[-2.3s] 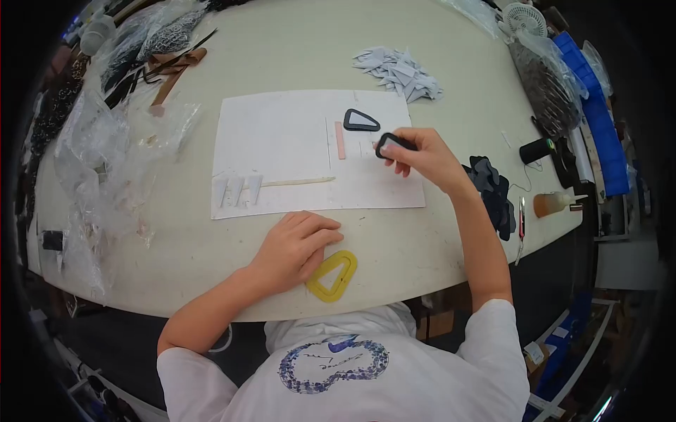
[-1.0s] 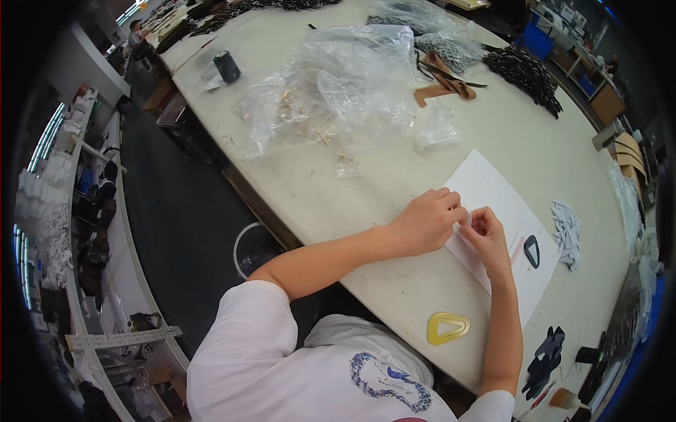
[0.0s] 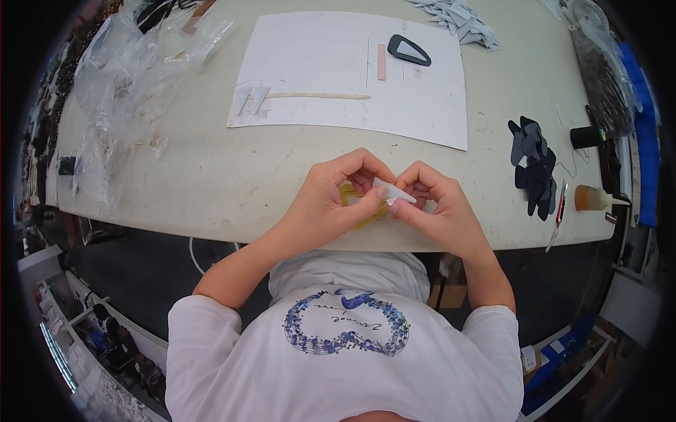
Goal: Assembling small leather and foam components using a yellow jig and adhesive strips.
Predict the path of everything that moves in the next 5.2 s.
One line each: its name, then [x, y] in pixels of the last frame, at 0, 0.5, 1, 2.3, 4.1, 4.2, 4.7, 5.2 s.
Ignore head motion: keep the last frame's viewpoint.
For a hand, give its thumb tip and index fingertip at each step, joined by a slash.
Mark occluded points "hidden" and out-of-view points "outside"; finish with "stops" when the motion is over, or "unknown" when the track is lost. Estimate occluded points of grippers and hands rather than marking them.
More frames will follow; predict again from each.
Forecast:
yellow triangular jig: [362, 204] [369, 207] [384, 205] [385, 197] stops
white foam triangle: [392, 192] [387, 196] [386, 208] [384, 205] [381, 202] [382, 201] [381, 202] [376, 204]
left hand: [379, 196]/[388, 184] [349, 238]/[355, 180] [347, 236]/[365, 215] [339, 227]/[365, 208] [364, 231]/[381, 204] [365, 230]/[381, 204] [360, 230]/[380, 204] [352, 231]/[366, 214]
right hand: [389, 205]/[394, 196] [403, 200]/[409, 200] [404, 210]/[410, 207] [400, 209]/[409, 207] [418, 219]/[400, 203] [418, 219]/[400, 203] [416, 218]/[399, 204] [411, 216]/[407, 205]

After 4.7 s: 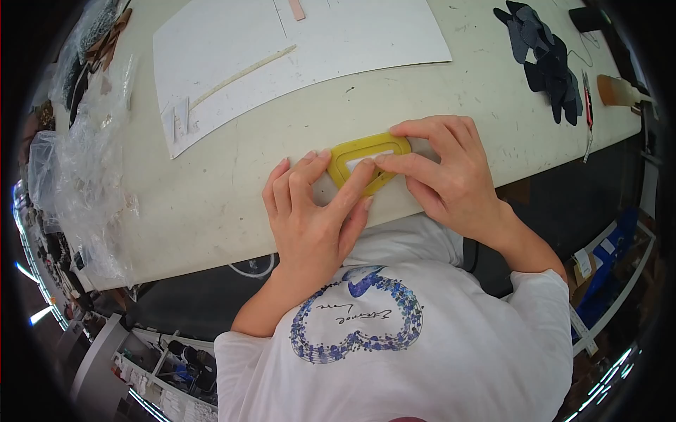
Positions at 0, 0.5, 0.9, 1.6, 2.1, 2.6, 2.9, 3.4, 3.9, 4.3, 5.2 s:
black leather piece: hidden hidden hidden hidden [387, 188] [324, 201] [358, 272] [366, 213] [367, 211] [366, 209] [352, 214]
left hand: [356, 201]/[366, 166] [347, 205]/[354, 183] [355, 201]/[344, 149] [351, 186]/[346, 123] [332, 199]/[325, 154] [309, 220]/[322, 203] [332, 263]/[349, 259] [345, 211]/[355, 202] [347, 209]/[357, 200] [347, 206]/[353, 199] [332, 213]/[343, 204]
right hand: [417, 166]/[387, 159] [410, 166]/[398, 158] [477, 106]/[473, 77] [543, 35]/[541, 34] [397, 170]/[370, 157] [416, 142]/[408, 130] [403, 148]/[401, 137] [398, 144]/[405, 139] [412, 145]/[403, 136] [420, 152]/[392, 143] [429, 155]/[389, 145]

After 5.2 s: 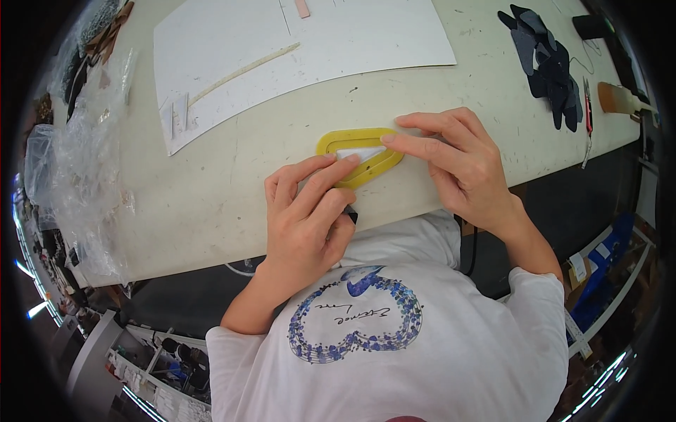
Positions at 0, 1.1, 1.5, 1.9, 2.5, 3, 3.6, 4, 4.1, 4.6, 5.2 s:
black leather piece: [351, 215] [363, 164] [358, 165] [359, 158] [362, 158] [363, 158] [362, 157] [363, 157] [361, 158] [360, 158] [353, 160]
left hand: [331, 214]/[341, 205] [310, 201]/[321, 169] [311, 198]/[324, 171] [318, 203]/[331, 165] [329, 207]/[345, 163] [328, 204]/[344, 162] [324, 204]/[343, 162] [323, 203]/[340, 163] [323, 203]/[340, 163] [325, 201]/[337, 161] [368, 217]/[335, 140]
right hand: [429, 157]/[390, 146] [373, 163]/[389, 158] [372, 168]/[377, 158] [373, 158]/[387, 152] [373, 157]/[388, 152] [374, 157]/[389, 153] [389, 156]/[404, 154] [392, 156]/[412, 158] [392, 156]/[411, 159] [395, 149]/[415, 145] [375, 222]/[358, 140]

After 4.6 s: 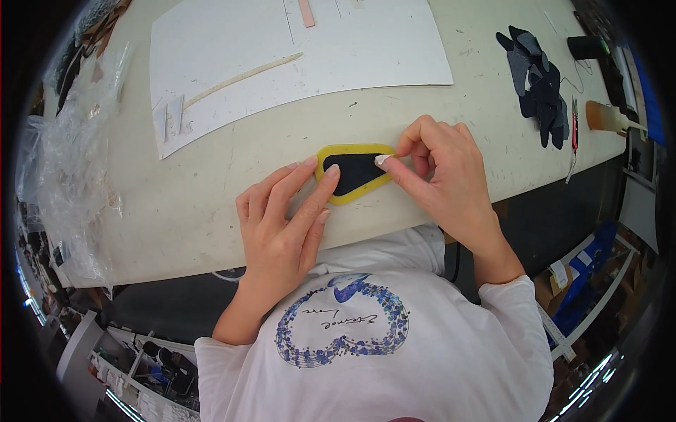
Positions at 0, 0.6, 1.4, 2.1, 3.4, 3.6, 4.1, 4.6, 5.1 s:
yellow triangular jig: [354, 171] [354, 171] [352, 168] [381, 179] [379, 176] [376, 175] [381, 175] [373, 175] [372, 174]
black leather piece: [354, 171] [347, 173] [347, 165] [380, 178] [381, 174] [378, 172] [383, 173] [373, 174] [374, 174]
left hand: [317, 213]/[332, 174] [359, 229]/[331, 153] [395, 242]/[384, 150] [352, 223]/[367, 192] [345, 222]/[363, 178] [355, 226]/[375, 192] [367, 212]/[371, 155] [338, 224]/[357, 189] [360, 221]/[363, 176]
right hand: [389, 164]/[409, 161] [366, 234]/[354, 154] [395, 197]/[406, 121] [415, 162]/[419, 145] [407, 158]/[413, 136] [404, 164]/[412, 140] [405, 158]/[415, 135] [406, 171]/[415, 151] [411, 202]/[389, 177]

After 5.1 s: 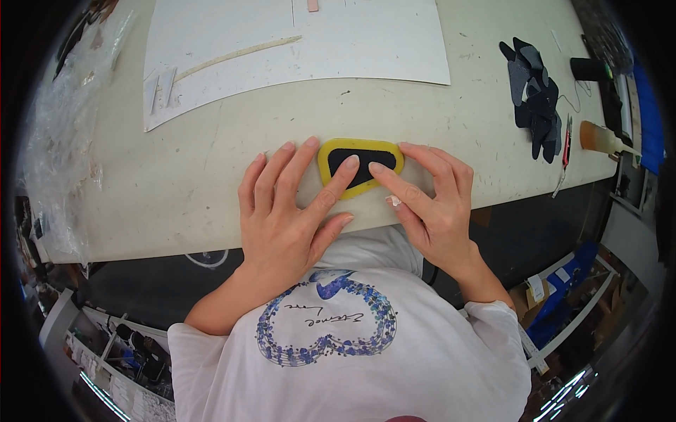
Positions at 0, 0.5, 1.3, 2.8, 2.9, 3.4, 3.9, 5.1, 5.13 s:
black leather piece: [360, 166] [359, 165] [353, 161] [349, 154] [356, 155] [352, 160] [350, 159] [358, 155] [359, 156]
left hand: [342, 213]/[349, 167] [346, 214]/[352, 163] [337, 206]/[329, 145] [371, 235]/[369, 151] [359, 240]/[356, 158] [316, 218]/[325, 161] [341, 232]/[345, 169] [352, 232]/[361, 163] [351, 234]/[361, 165]
right hand: [395, 198]/[375, 170] [393, 193]/[375, 158] [388, 193]/[370, 151] [388, 206]/[381, 144] [384, 209]/[378, 145] [367, 222]/[357, 154] [372, 222]/[364, 152] [386, 212]/[385, 148] [387, 214]/[387, 151]

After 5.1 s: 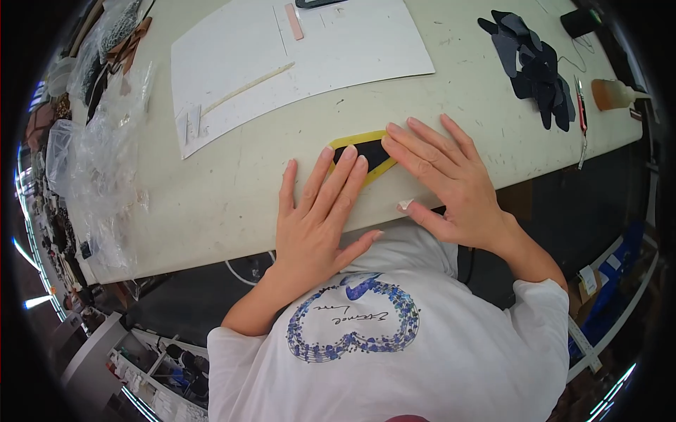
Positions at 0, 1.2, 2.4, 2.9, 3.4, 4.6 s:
yellow triangular jig: [361, 157] [365, 162] [357, 122] [354, 154] [321, 184] [345, 187]
black leather piece: [365, 156] [365, 162] [321, 136] [352, 119] [380, 140] [385, 135]
left hand: [373, 232]/[367, 163] [358, 217]/[342, 145] [346, 138]/[350, 125] [330, 160]/[352, 124] [310, 185]/[330, 140] [332, 174]/[372, 146]
right hand: [402, 208]/[386, 146] [405, 194]/[379, 142] [376, 134]/[379, 123] [370, 131]/[363, 118] [386, 115]/[382, 122] [421, 147]/[405, 139]

